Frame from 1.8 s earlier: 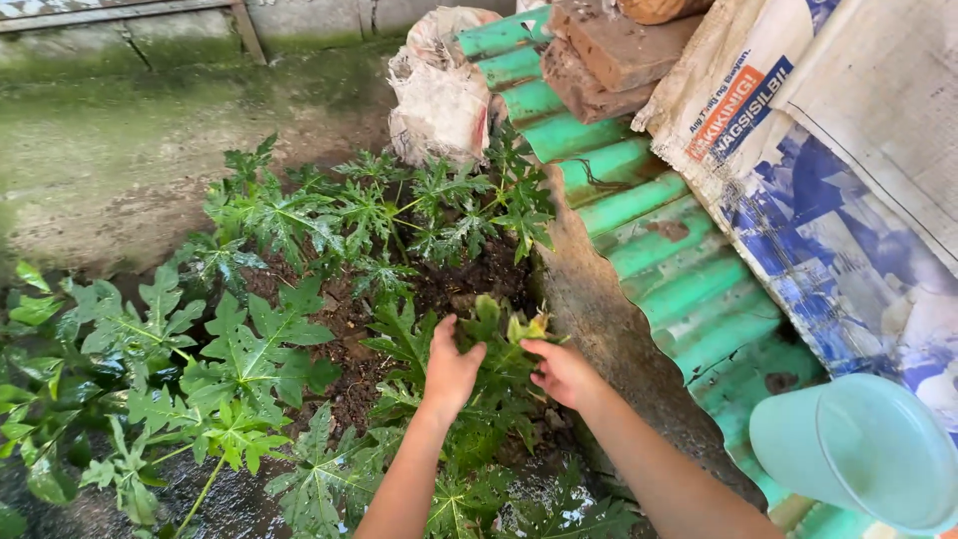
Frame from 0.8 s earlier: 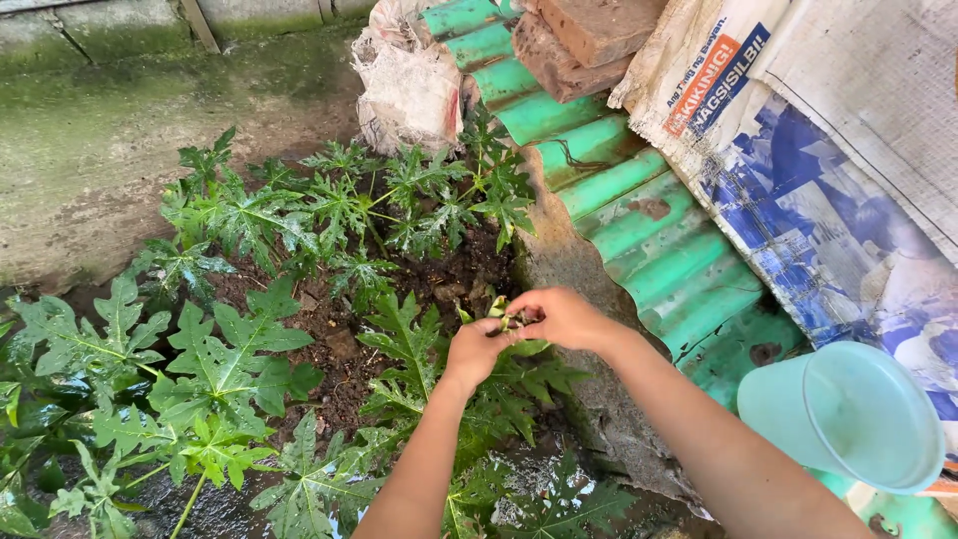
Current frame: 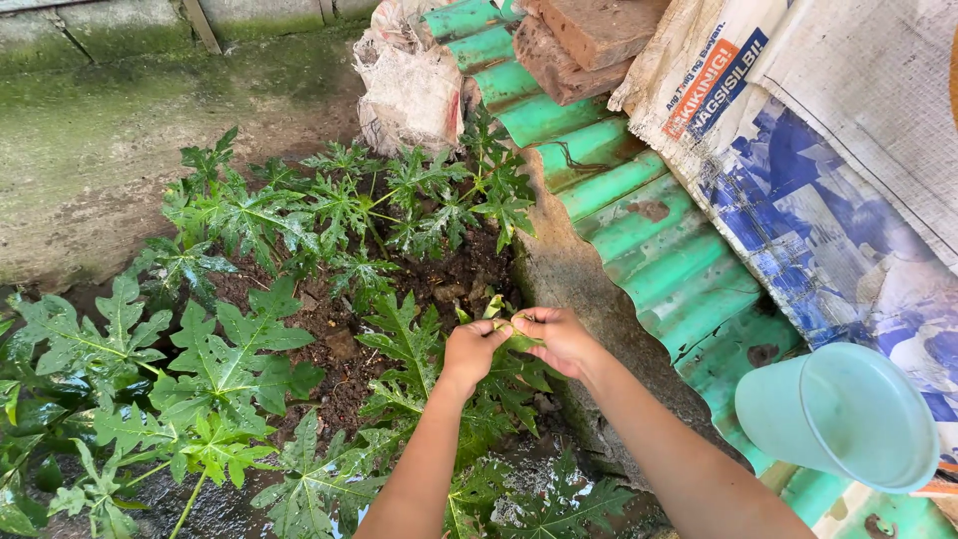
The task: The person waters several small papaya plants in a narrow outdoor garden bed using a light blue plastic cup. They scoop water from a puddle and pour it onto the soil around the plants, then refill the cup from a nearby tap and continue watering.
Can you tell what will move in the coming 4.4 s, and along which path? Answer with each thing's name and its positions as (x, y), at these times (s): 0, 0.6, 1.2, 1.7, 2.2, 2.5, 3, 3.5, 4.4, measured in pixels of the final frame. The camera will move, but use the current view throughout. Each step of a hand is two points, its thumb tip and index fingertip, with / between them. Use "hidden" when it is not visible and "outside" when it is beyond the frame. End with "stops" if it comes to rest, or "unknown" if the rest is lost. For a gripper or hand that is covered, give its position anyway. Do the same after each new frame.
left hand: (514, 328)/(512, 324) (506, 323)/(504, 318) (500, 326)/(500, 317) (490, 332)/(493, 321) (491, 324)/(475, 323) (487, 316)/(487, 317) (497, 318)/(493, 318) (495, 314)/(495, 312) (478, 312)/(479, 313)
right hand: (518, 322)/(512, 317) (530, 296)/(527, 287) (524, 302)/(508, 282) (497, 328)/(501, 303) (489, 306)/(495, 300) (498, 300)/(496, 309) (499, 316)/(497, 319) (498, 304)/(491, 301) (540, 236)/(533, 228)

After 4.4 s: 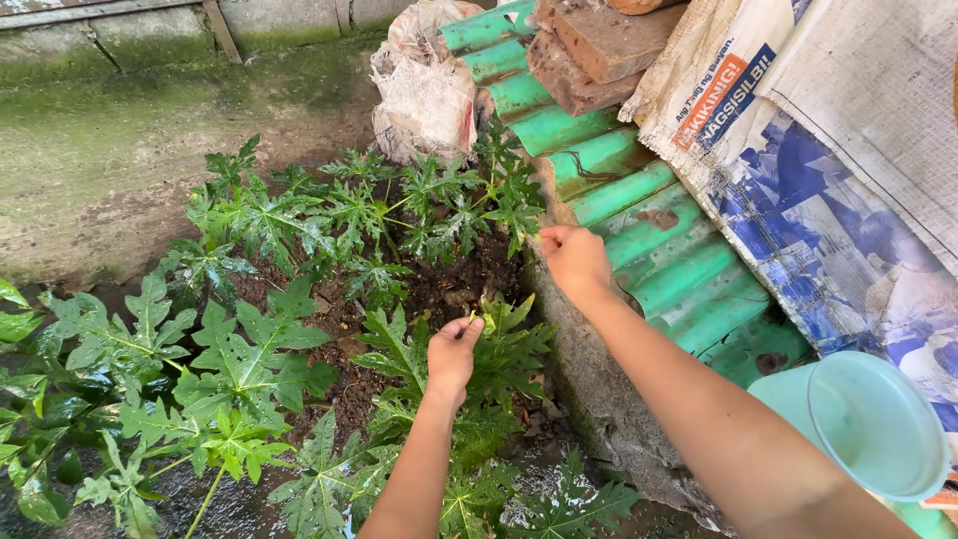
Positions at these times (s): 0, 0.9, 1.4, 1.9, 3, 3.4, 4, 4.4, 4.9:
papaya leaf with yellowed tips: (501, 329) (502, 334) (498, 329) (499, 330) (508, 352) stops
left hand: (480, 320)/(482, 321) (499, 331)/(491, 299) (512, 331)/(507, 331) (510, 330)/(510, 328) (476, 331)/(475, 307) (414, 330)/(416, 307) (372, 446)/(323, 424) (292, 487)/(286, 470) (270, 513)/(269, 501)
right hand: (541, 243)/(535, 235) (507, 334)/(501, 327) (508, 331)/(502, 315) (510, 317)/(506, 318) (564, 290)/(562, 303) (560, 360)/(564, 357) (501, 388)/(505, 393) (550, 383)/(547, 369) (498, 448)/(483, 432)

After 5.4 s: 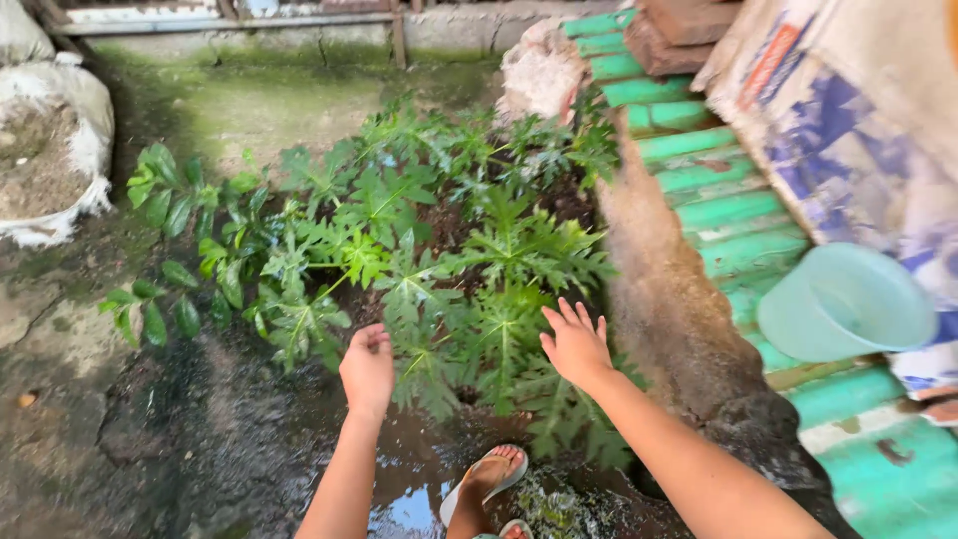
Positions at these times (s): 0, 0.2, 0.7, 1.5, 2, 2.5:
left hand: (385, 344)/(384, 329) (428, 309)/(428, 294) (605, 251)/(606, 236) (723, 283)/(728, 280) (566, 182)/(575, 181) (548, 195)/(532, 208)
right hand: (543, 336)/(544, 312) (583, 309)/(584, 289) (729, 297)/(741, 259) (758, 304)/(752, 302) (572, 178)/(550, 189) (631, 192)/(621, 183)

